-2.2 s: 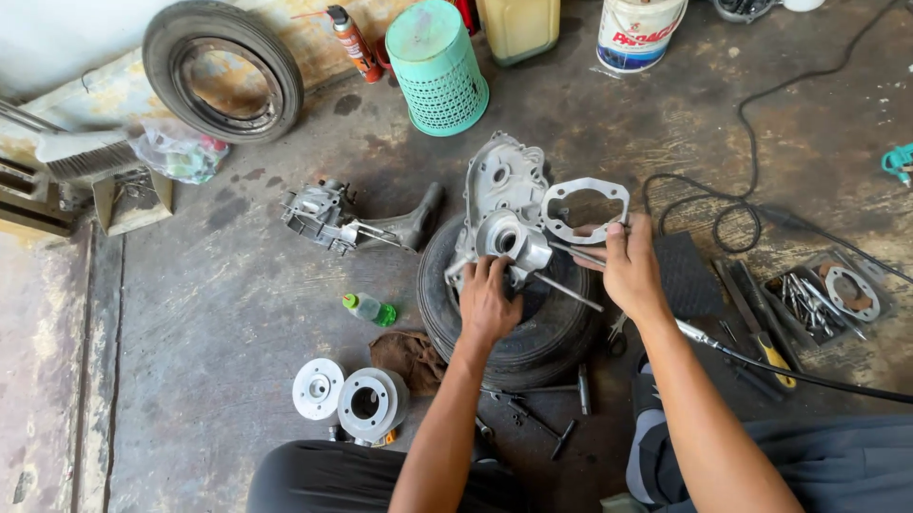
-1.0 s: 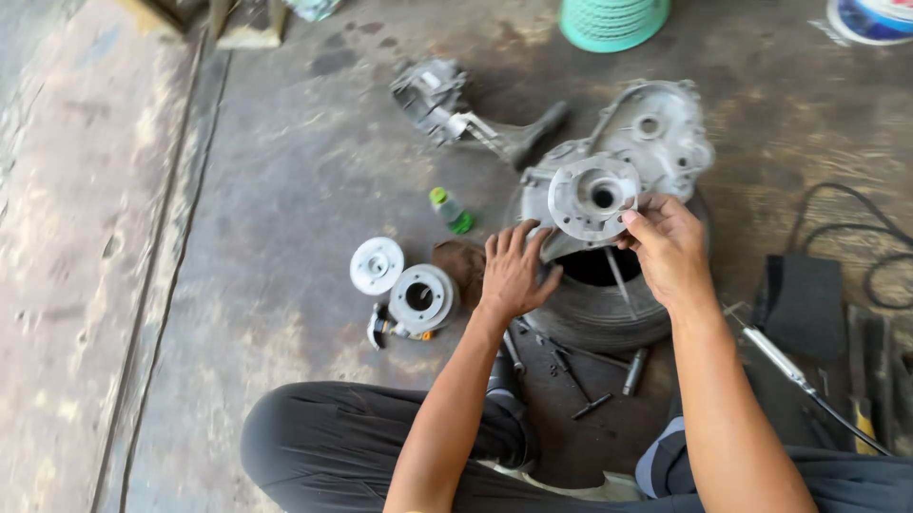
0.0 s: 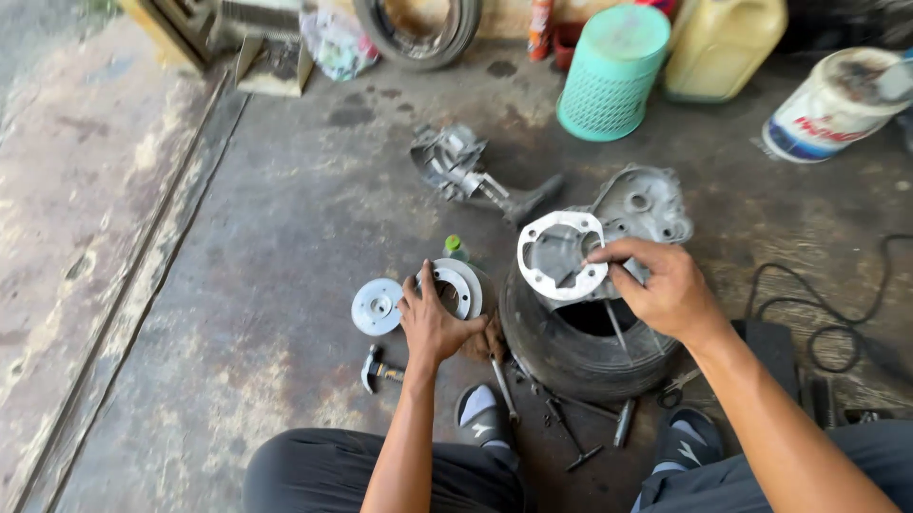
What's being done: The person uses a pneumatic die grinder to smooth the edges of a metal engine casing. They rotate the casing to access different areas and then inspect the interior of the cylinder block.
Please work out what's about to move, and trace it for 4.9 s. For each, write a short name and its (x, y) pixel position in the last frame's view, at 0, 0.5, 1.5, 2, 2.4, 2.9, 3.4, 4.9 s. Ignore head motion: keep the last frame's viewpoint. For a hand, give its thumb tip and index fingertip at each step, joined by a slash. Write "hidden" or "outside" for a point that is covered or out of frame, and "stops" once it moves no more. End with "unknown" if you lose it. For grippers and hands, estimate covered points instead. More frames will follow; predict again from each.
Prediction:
flat metal gasket plate: (562, 255) (724, 313) (648, 363) (647, 372) (649, 380) (649, 381) (664, 383) (663, 381)
finned metal cylinder block: (451, 292) (554, 307) (613, 350) (616, 354) (617, 361) (615, 361) (622, 361) (624, 361)
left hand: (488, 322)/(424, 262) (522, 319)/(521, 268) (548, 315)/(590, 317) (552, 319)/(593, 323) (550, 323)/(592, 328) (549, 325)/(589, 330) (553, 329)/(594, 331) (555, 330)/(596, 332)
right hand: (610, 272)/(592, 258) (769, 340)/(773, 315) (703, 367)/(692, 351) (693, 364)/(688, 357) (695, 378)/(692, 373) (699, 373)/(688, 373) (704, 370)/(696, 371) (705, 362)/(692, 372)

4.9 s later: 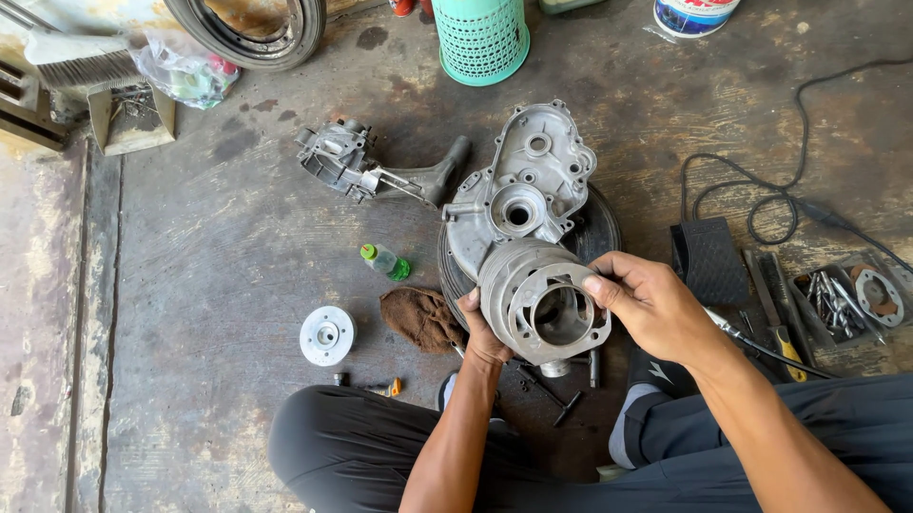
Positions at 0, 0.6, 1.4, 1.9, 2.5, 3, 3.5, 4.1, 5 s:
flat metal gasket plate: (559, 311) (568, 321) (562, 303) (560, 306) (552, 308) (544, 316) (543, 324) (536, 324) (559, 327)
right hand: (591, 280)/(584, 293) (592, 289)/(581, 296) (562, 360)/(552, 252) (563, 342)/(550, 259) (554, 345)/(550, 253) (545, 362)/(563, 253) (540, 366)/(555, 263) (551, 389)/(573, 249) (581, 295)/(563, 245)

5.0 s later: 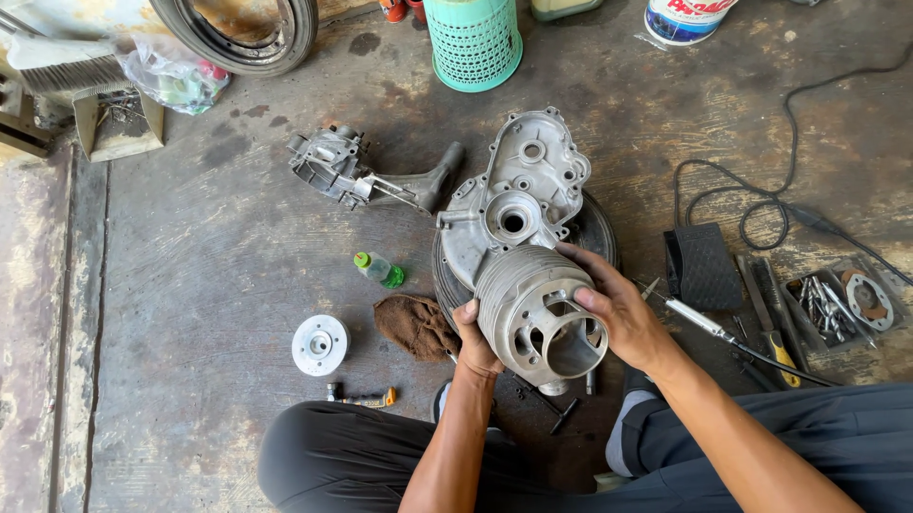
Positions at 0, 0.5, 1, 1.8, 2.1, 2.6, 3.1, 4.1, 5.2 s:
flat metal gasket plate: (556, 332) (557, 333) (570, 311) (569, 328) (572, 329) (582, 328) (581, 321) (578, 328) (560, 337)
finned metal cylinder block: (541, 313) (543, 314) (559, 301) (565, 303) (565, 304) (572, 304) (572, 303) (572, 304) (557, 319)
left hand: (467, 303)/(512, 283) (470, 297)/(516, 283) (471, 281)/(514, 267) (532, 318)/(513, 255) (533, 321)/(508, 254) (563, 358)/(504, 252) (553, 334)/(529, 277) (542, 338)/(551, 301) (535, 300)/(519, 270)
right hand: (579, 300)/(560, 250) (581, 294)/(562, 248) (599, 280)/(589, 241) (600, 294)/(594, 242) (605, 293)/(596, 244) (614, 294)/(600, 248) (612, 290)/(602, 247) (609, 291)/(602, 246) (581, 301)/(576, 267)

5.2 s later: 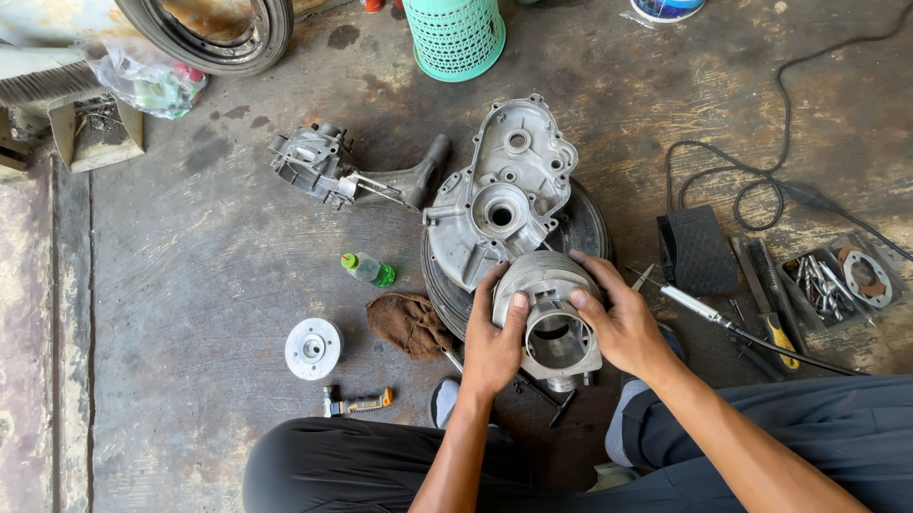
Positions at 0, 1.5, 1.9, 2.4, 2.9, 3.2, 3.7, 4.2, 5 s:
flat metal gasket plate: (553, 332) (579, 337) (571, 345) (578, 333) (538, 361) (538, 369) (540, 345) (546, 333) (541, 309)
finned metal cylinder block: (549, 313) (560, 317) (557, 325) (565, 323) (550, 331) (550, 338) (555, 330) (545, 311) (527, 295)
silver die grinder with black cable: (692, 304) (692, 304) (692, 304) (692, 304) (692, 304) (692, 304) (692, 304) (704, 315) (778, 246)
left hand: (525, 296)/(507, 264) (549, 295)/(504, 272) (528, 294)/(511, 283) (541, 322)/(518, 267) (502, 356)/(527, 263) (504, 360)/(529, 266) (515, 340)/(524, 267) (509, 335)/(497, 258) (498, 316)/(470, 254)
right hand: (573, 294)/(567, 258) (584, 290)/(559, 256) (580, 303)/(562, 264) (580, 291)/(562, 262) (553, 347)/(578, 272) (548, 358)/(578, 280) (586, 299)/(583, 258) (703, 299)/(693, 316) (777, 253)/(791, 221)

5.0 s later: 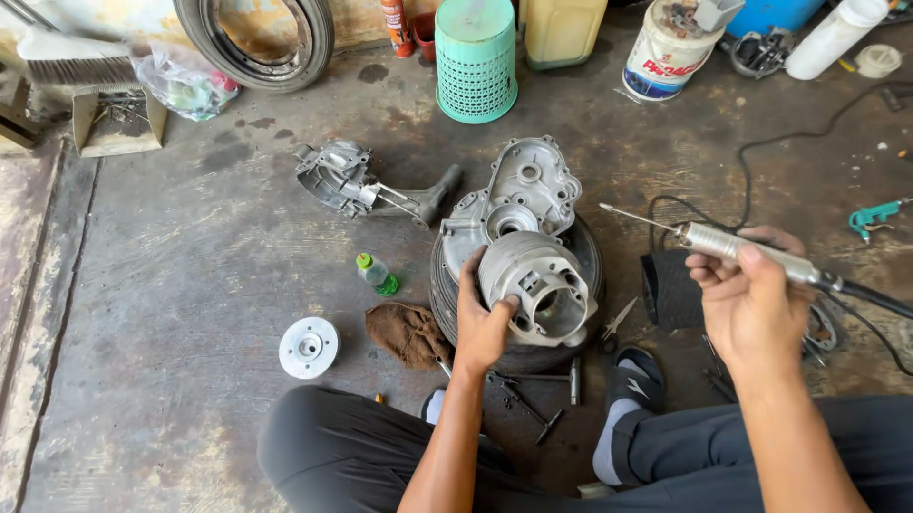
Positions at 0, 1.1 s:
flat metal gasket plate: (546, 301) (514, 326)
finned metal cylinder block: (535, 288) (500, 313)
silver die grinder with black cable: (745, 252) (603, 402)
left hand: (509, 303)/(486, 249) (488, 337)/(458, 289)
right hand: (744, 257)/(755, 233) (576, 415)/(584, 372)

